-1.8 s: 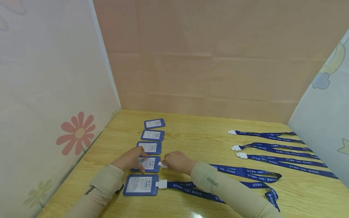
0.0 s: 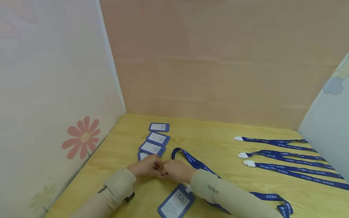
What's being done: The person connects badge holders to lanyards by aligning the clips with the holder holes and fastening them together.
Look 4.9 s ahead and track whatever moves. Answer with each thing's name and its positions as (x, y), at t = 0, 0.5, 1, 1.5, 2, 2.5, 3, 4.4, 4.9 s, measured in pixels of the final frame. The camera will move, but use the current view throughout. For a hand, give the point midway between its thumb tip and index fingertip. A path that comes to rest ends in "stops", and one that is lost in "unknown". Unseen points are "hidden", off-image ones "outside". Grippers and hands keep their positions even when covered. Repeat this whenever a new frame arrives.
blue badge holder: (146, 160) (146, 165) (150, 168) (150, 169) (151, 169) (151, 168) (151, 168) (149, 171) (149, 172)
blue badge holder with attached lanyard: (176, 203) (176, 203) (176, 203) (176, 203) (176, 203) (176, 203) (176, 203) (171, 204) (150, 200)
left hand: (164, 178) (151, 174) (158, 174) (158, 174) (159, 173) (159, 173) (160, 173) (166, 182) (158, 181)
right hand: (163, 181) (167, 177) (168, 175) (168, 176) (167, 175) (167, 172) (167, 173) (240, 159) (258, 163)

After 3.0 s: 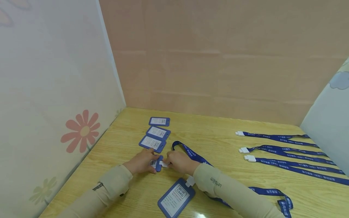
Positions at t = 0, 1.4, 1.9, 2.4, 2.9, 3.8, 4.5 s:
blue badge holder: (151, 162) (149, 165) (149, 166) (142, 169) (142, 169) (148, 170) (148, 170)
blue badge holder with attached lanyard: (176, 199) (171, 198) (150, 194) (140, 189) stops
left hand: (160, 168) (166, 176) (158, 176) (149, 175) (157, 169) (159, 171) unknown
right hand: (167, 167) (241, 154) (259, 158) (255, 161) (228, 175) (283, 175) unknown

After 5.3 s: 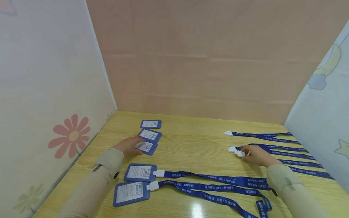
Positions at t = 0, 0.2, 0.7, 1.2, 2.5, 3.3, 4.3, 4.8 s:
blue lanyard with white clip: (285, 163) (286, 164) (286, 165) (288, 166) (284, 166) (279, 165) (271, 164) (264, 163)
right hand: (246, 159) (247, 158) (247, 156) (246, 152) (232, 151) (224, 151) (215, 150) (207, 151)

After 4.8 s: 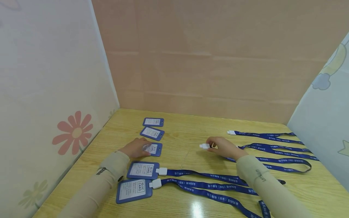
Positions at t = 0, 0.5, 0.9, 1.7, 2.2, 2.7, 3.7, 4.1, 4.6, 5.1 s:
blue lanyard with white clip: (268, 162) (263, 162) (260, 162) (254, 161) (249, 160) (245, 160) (239, 160) (236, 160) (233, 160) (230, 159)
right hand: (210, 149) (205, 150) (203, 150) (196, 150) (192, 150) (188, 151) (181, 153) (179, 153) (176, 152) (172, 151)

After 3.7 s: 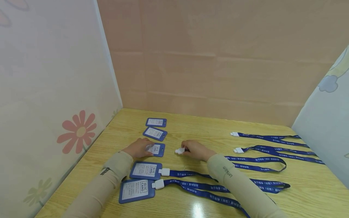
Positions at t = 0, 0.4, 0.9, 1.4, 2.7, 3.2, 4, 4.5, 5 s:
blue lanyard with white clip: (242, 162) (239, 162) (237, 162) (233, 161) (229, 161) stops
right hand: (184, 154) (181, 154) (179, 153) (175, 152) (171, 153) stops

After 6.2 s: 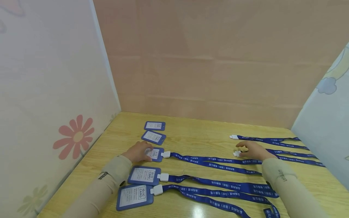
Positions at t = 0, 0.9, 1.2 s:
left hand: (154, 157) (152, 157) (154, 142)

